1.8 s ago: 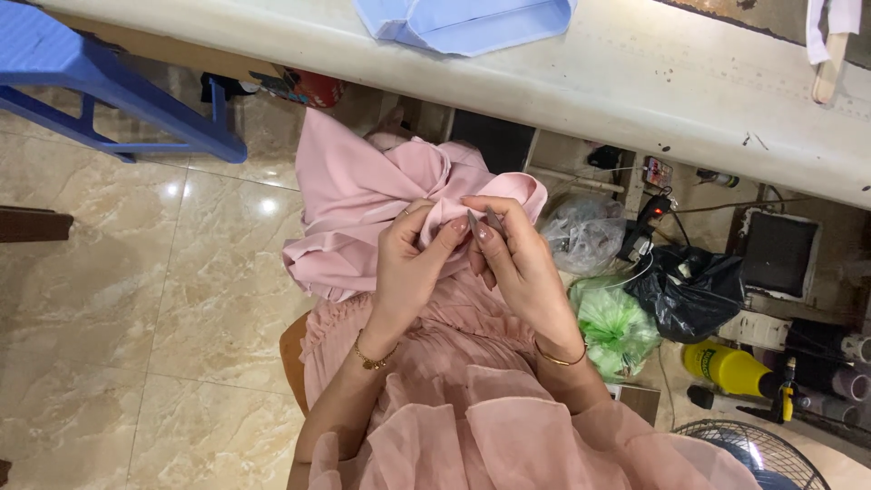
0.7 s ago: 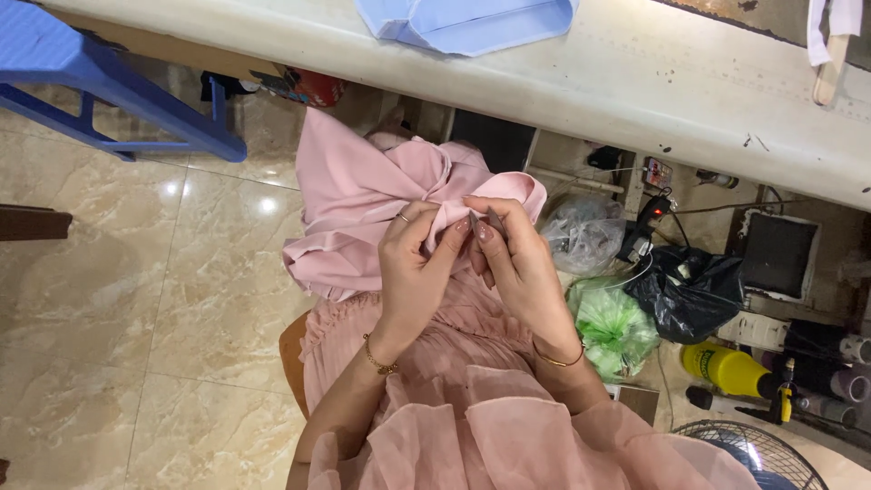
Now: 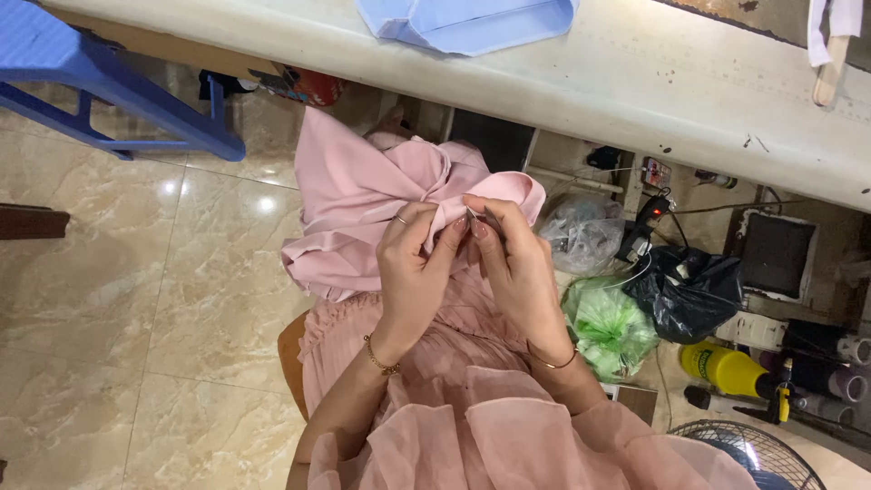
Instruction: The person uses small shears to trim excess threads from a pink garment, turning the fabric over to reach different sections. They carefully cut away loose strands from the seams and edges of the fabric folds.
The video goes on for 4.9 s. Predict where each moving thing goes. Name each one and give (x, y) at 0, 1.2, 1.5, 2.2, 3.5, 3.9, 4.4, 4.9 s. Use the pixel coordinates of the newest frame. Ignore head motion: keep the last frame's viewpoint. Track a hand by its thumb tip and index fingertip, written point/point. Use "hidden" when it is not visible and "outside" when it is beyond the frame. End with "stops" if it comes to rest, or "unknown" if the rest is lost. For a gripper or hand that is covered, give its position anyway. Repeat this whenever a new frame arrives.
small metal thread snips: (479, 223) (479, 229) (480, 227) (498, 219) (482, 225) (483, 216) (477, 219) (478, 224)
left hand: (460, 223)/(456, 213) (455, 217)/(456, 208) (455, 219)/(456, 204) (455, 220)/(459, 213) (450, 214)/(462, 217) (457, 215)/(458, 208) (456, 216)/(458, 213) (437, 210)/(453, 207)

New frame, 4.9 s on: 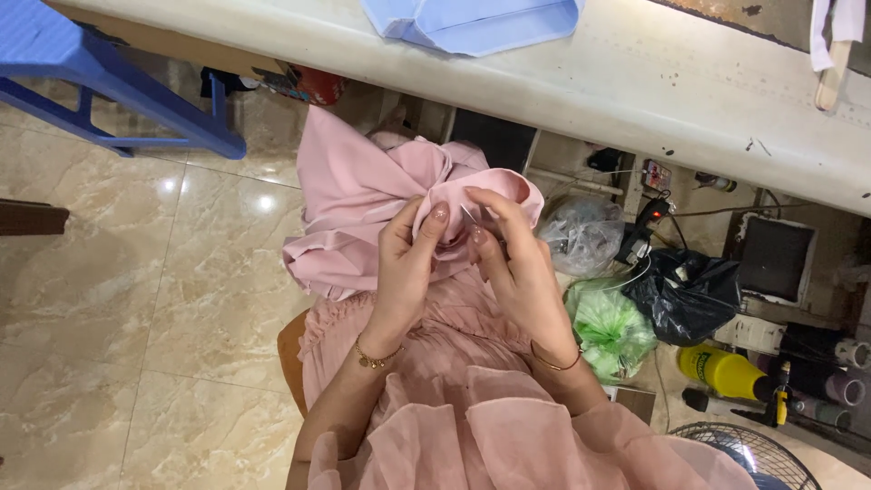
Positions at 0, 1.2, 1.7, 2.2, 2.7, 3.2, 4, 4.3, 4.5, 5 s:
left hand: (439, 210)/(455, 207) (455, 216)/(459, 213) (458, 217)/(462, 215) (456, 219)/(456, 216) (457, 219)/(456, 219) (462, 221)/(465, 224) (450, 212)/(462, 213) (454, 213)/(462, 216) (457, 216)/(465, 217) (461, 218)/(461, 230)
right hand: (475, 233)/(472, 192) (477, 231)/(469, 197) (480, 235)/(469, 195) (478, 234)/(468, 198) (480, 230)/(484, 200) (475, 232)/(479, 213) (478, 224)/(485, 205) stops

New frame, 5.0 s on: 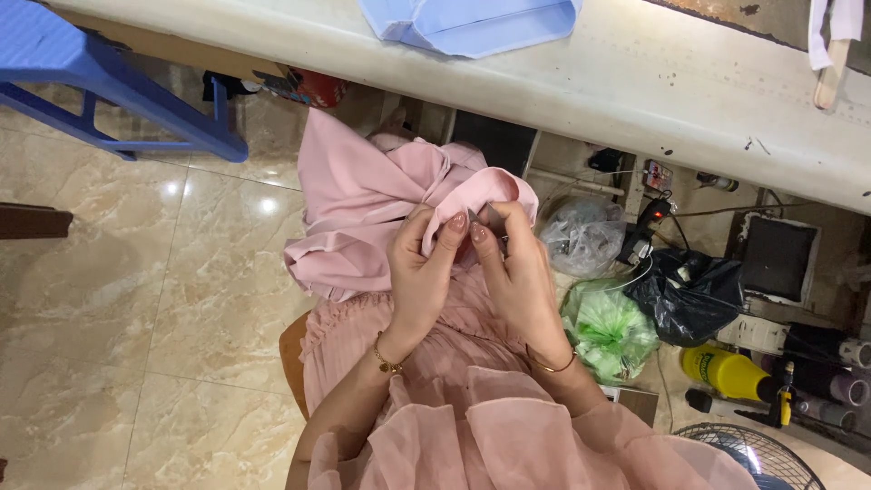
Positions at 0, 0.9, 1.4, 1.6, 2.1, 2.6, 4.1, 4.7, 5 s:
left hand: (461, 219)/(461, 232) (451, 216)/(464, 211) (454, 215)/(466, 212) (457, 219)/(466, 217) (463, 221)/(466, 233) (446, 216)/(463, 207) (459, 220)/(467, 224) (448, 216)/(463, 215) (448, 215)/(465, 214)

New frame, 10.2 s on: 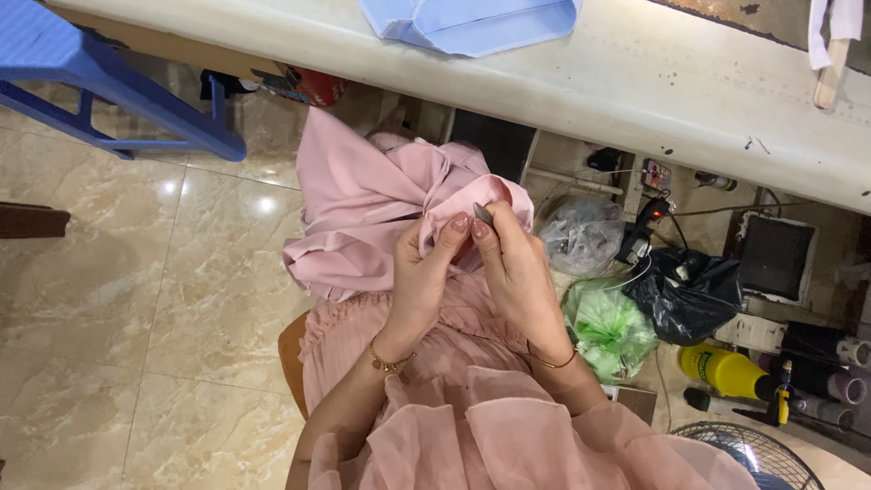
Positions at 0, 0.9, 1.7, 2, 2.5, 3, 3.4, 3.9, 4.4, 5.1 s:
small metal thread snips: (483, 216) (535, 241) (502, 259) (494, 229) (481, 234) (483, 233) (485, 234) (486, 230) (486, 231) (489, 243)
left hand: (460, 222)/(472, 220) (438, 232)/(432, 197) (449, 221)/(462, 212) (451, 222)/(459, 210) (454, 229)/(460, 217) (455, 231)/(463, 216) (454, 228)/(462, 215) (456, 227)/(464, 215) (457, 226)/(463, 222) (453, 221)/(451, 221)
right hand: (477, 224)/(483, 224) (501, 218)/(513, 210) (475, 240)/(481, 231) (499, 236)/(490, 201) (476, 244)/(468, 205) (478, 241)/(468, 206) (478, 244)/(467, 207) (479, 238)/(469, 204) (479, 237)/(469, 206) (482, 250)/(467, 224)

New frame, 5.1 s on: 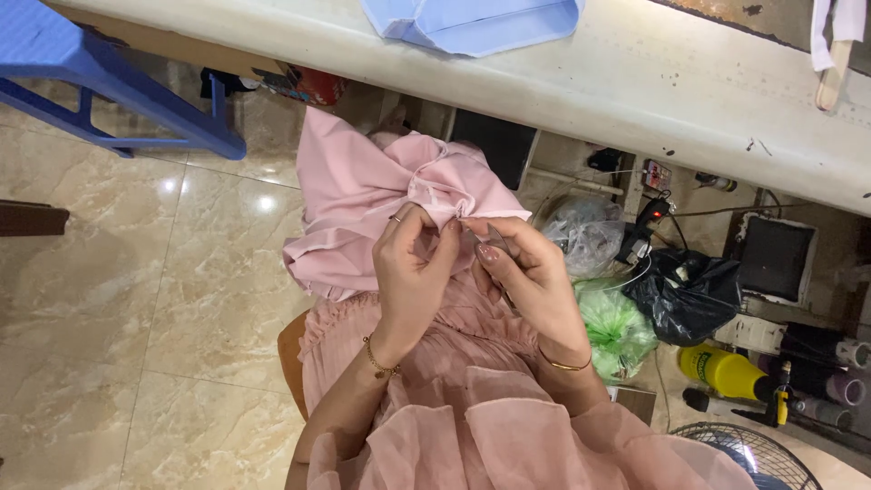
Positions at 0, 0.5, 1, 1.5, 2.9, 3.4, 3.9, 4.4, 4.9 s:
small metal thread snips: (490, 245) (535, 248) (520, 240) (512, 245) (510, 293) (517, 234) (495, 228) stops
left hand: (454, 222)/(452, 223) (455, 225)/(457, 228) (469, 238)/(470, 225) (463, 229)/(457, 221) (456, 221)/(449, 220) (452, 220)/(459, 216) (453, 221)/(459, 223) (460, 227)/(470, 223) (463, 229)/(467, 219)
right hand: (482, 252)/(468, 225) (506, 252)/(521, 211) (487, 231)/(496, 220) (484, 237)/(490, 236) (480, 301)/(472, 303) (487, 240)/(510, 197) (472, 233)/(498, 210) (488, 226)/(501, 213) (478, 232)/(503, 215)

